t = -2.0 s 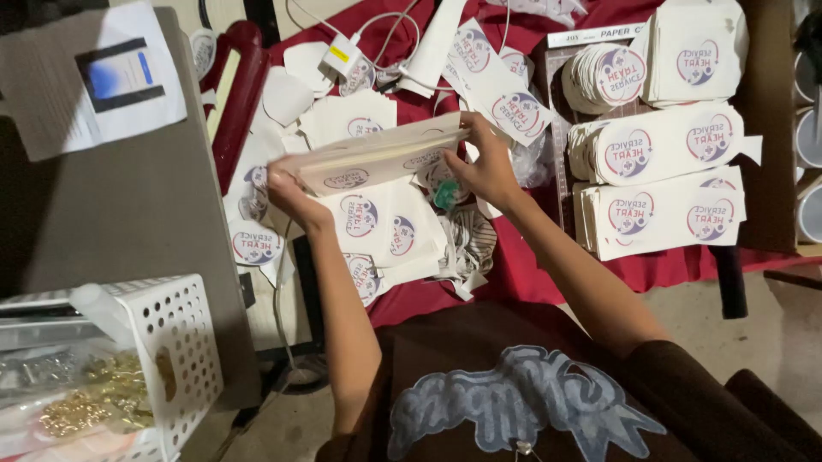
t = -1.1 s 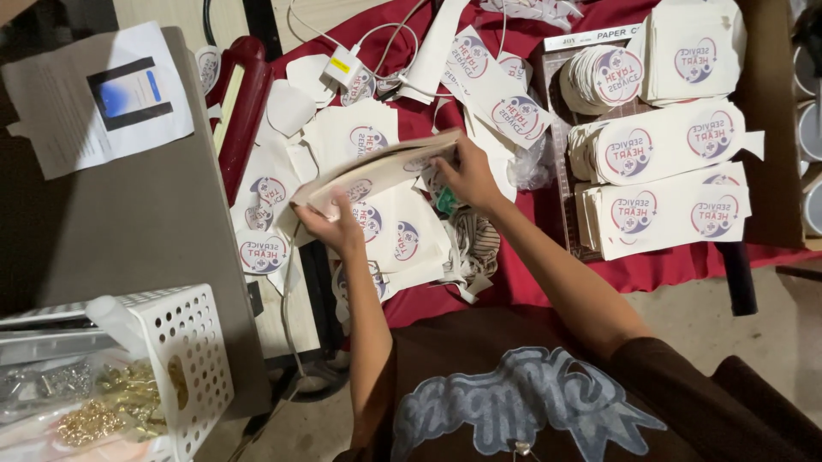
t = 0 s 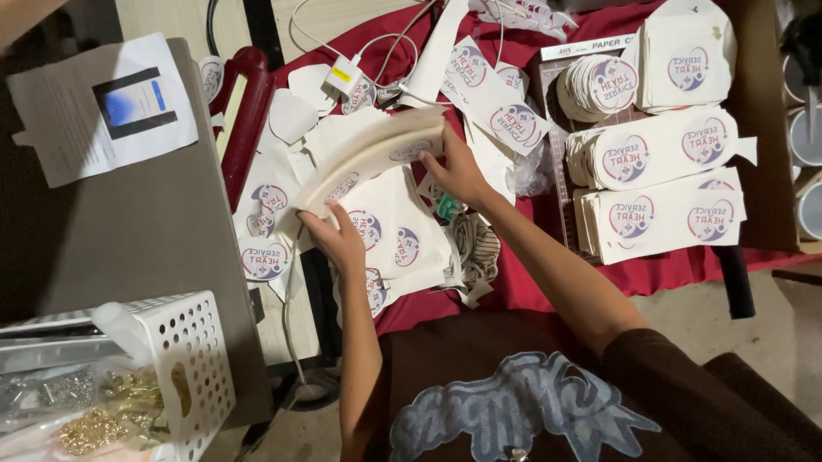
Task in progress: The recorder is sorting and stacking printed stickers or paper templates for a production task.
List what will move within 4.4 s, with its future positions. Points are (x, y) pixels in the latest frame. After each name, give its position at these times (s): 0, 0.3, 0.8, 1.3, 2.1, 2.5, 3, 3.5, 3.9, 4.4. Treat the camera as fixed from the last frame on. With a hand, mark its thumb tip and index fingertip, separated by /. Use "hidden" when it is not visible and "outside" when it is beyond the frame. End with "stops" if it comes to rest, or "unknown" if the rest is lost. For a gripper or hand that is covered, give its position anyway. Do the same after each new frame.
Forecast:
bundle of printed transfer sheets: (369, 154) (363, 150) (364, 217) (378, 234) (382, 225) (406, 274) (395, 169) (399, 202) (394, 226) (443, 251)
single printed transfer sheet: hidden hidden (364, 217) (378, 234) (386, 220) (440, 196) (419, 280) (470, 217) (400, 243) hidden
left hand: (332, 202)/(316, 200) (327, 201)/(307, 195) (321, 239)/(372, 157) (309, 239)/(362, 158) (333, 220)/(378, 163) (359, 212)/(381, 186) (388, 216)/(406, 187) (382, 241)/(394, 226) (338, 232)/(403, 168) (377, 226)/(470, 201)
right hand: (422, 155)/(428, 118) (428, 150)/(426, 130) (442, 271)/(438, 259) (436, 281)/(453, 227) (443, 262)/(442, 257) (528, 205)/(514, 203) (487, 237)/(477, 244) (493, 258)/(497, 248) (420, 350)/(387, 267) (451, 200)/(447, 116)

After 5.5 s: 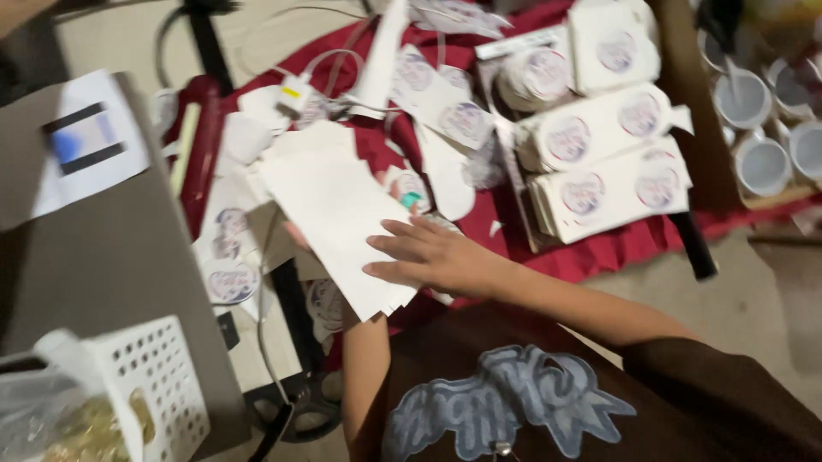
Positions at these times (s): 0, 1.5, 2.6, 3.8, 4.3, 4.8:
bundle of printed transfer sheets: (349, 225) (651, 181) hidden hidden hidden hidden
thick stack of rectangular printed sheets: (614, 193) hidden (653, 182) (797, 203) outside (634, 171)
single printed transfer sheet: hidden (543, 178) (539, 133) (669, 207) (621, 159) hidden
left hand: (285, 229)/(347, 167) (559, 204)/(547, 208) (549, 196)/(532, 179) (613, 261)/(601, 247) (574, 178)/(563, 170) (584, 174)/(577, 170)
right hand: (411, 281)/(371, 266) (712, 191)/(728, 162) (700, 179)/(688, 166) (768, 246)/(729, 215) (771, 205)/(737, 176) (698, 169)/(690, 135)

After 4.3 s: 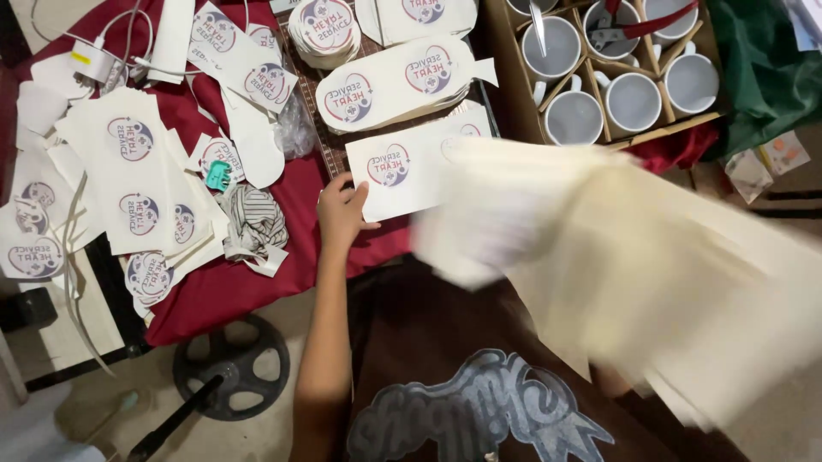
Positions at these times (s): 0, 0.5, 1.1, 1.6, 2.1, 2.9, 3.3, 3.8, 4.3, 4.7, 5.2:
thick stack of rectangular printed sheets: (616, 269) (430, 172) (418, 158) (411, 147) (428, 171) stops
bundle of printed transfer sheets: (131, 173) (131, 173) (131, 173) (131, 173) (131, 173) (131, 192) (148, 183) (247, 166) (254, 176) (191, 174) (142, 220)
small bunch of printed sheets: hidden hidden hidden hidden hidden hidden (79, 193) (133, 207) (111, 208) (68, 256) hidden
left hand: (365, 184)/(362, 175) (355, 180)/(366, 175) (353, 162)/(332, 152) (394, 202)/(327, 139) (355, 230)/(275, 185) (150, 235)/(124, 230) (158, 247)/(151, 225) (174, 220)/(124, 237) (140, 229)/(107, 226) (88, 278)/(91, 263) (133, 264)/(126, 240)
right hand: (526, 204)/(513, 174) (468, 169)/(472, 133) (474, 134)/(503, 105) (457, 196)/(479, 100) (430, 202)/(441, 113) (181, 286)/(153, 252) (144, 203)/(162, 174) (248, 184)/(255, 155) (257, 195)/(263, 168) (190, 192)/(194, 167) (159, 222)/(171, 195)

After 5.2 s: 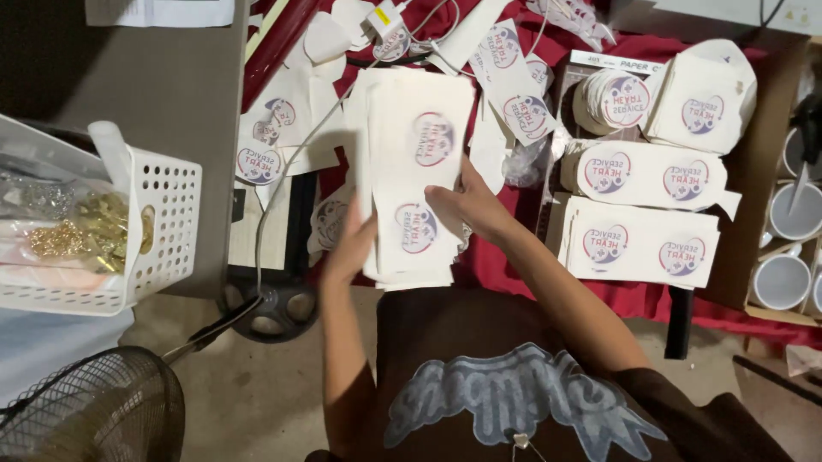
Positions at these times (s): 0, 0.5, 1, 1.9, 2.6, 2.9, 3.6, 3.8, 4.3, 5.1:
bundle of printed transfer sheets: (414, 177) (465, 150) (496, 163) (753, 280) (768, 268) (761, 282) (785, 277) (787, 263) (725, 239) (697, 225)
left hand: (382, 211)/(371, 181) (426, 168)/(406, 155) (491, 185)/(407, 124) (696, 258)/(687, 216) (708, 255)/(707, 227) (693, 255)/(712, 230) (686, 272)/(687, 259) (690, 246)/(693, 231) (644, 233)/(636, 220) (420, 181)/(349, 168)
right hand: (431, 188)/(437, 163) (466, 178)/(478, 153) (486, 178)/(481, 162) (698, 259)/(742, 239) (722, 267)/(731, 252) (719, 278)/(724, 257) (790, 294)/(792, 279) (789, 289)/(791, 271) (731, 268)/(736, 253) (714, 262)/(716, 253)

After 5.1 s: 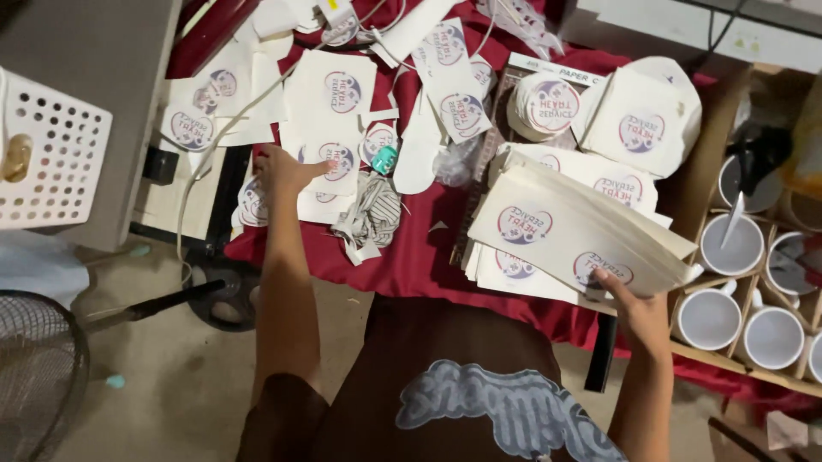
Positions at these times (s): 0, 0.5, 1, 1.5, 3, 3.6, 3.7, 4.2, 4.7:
bundle of printed transfer sheets: (581, 231) (583, 237) (587, 241) (577, 232) (559, 285) (569, 280) (578, 270) (555, 258) (556, 258)
small bunch of printed sheets: (327, 122) (278, 130) (284, 119) (305, 130) hidden hidden hidden hidden hidden
left hand: (332, 168)/(264, 148) (263, 175)/(232, 131) (274, 156)/(251, 115) (302, 172)/(285, 151) (516, 262)/(557, 266) (529, 241)/(533, 215) (517, 220)/(520, 180) (517, 272)/(480, 214) (496, 269)/(477, 220)
right hand: (602, 274)/(608, 266) (609, 280)/(617, 261) (611, 283)/(624, 259) (600, 277)/(614, 252) (631, 425)/(601, 306) (635, 278)/(636, 269) (641, 267)/(645, 256) (611, 253)/(661, 237) (596, 279)/(655, 249)

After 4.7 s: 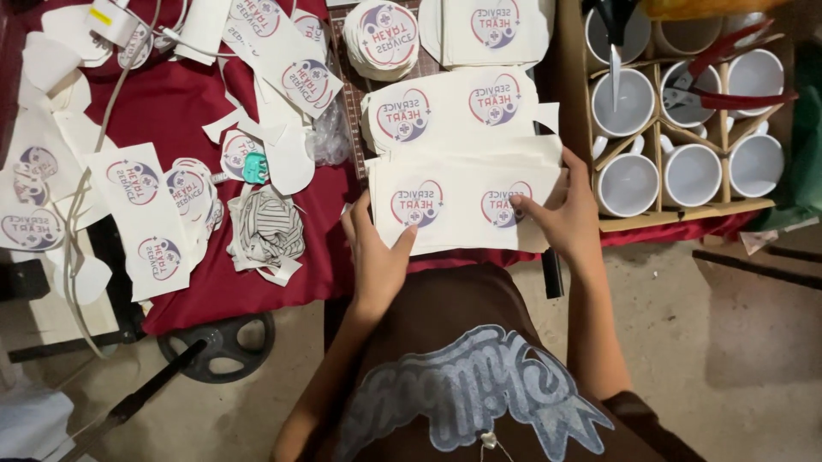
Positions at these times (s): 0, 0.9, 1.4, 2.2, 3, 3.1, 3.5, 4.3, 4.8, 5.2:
thick stack of rectangular printed sheets: (475, 200) (475, 200) (475, 200) (475, 200) (475, 200) (475, 200) (475, 200) (475, 200) (473, 203) (472, 221)
bundle of printed transfer sheets: (465, 196) (486, 184) (494, 242) (490, 181) (482, 158) (485, 160) (491, 147) (226, 198) (153, 235) (243, 237)
left hand: (412, 230)/(371, 190) (421, 238)/(397, 227) (440, 284)/(435, 250) (433, 185)/(389, 147) (427, 175)/(395, 168) (429, 179)/(400, 172) (429, 163)/(400, 160) (202, 262)/(117, 259) (148, 288)/(47, 321) (229, 276)/(189, 268)
right hand: (512, 201)/(558, 147) (528, 209)/(574, 193) (540, 223)/(570, 202) (589, 169)/(597, 148) (537, 171)/(579, 148) (541, 169)/(615, 137) (545, 167)/(590, 151) (546, 178)/(587, 142) (518, 222)/(550, 197) (505, 249)/(540, 230)

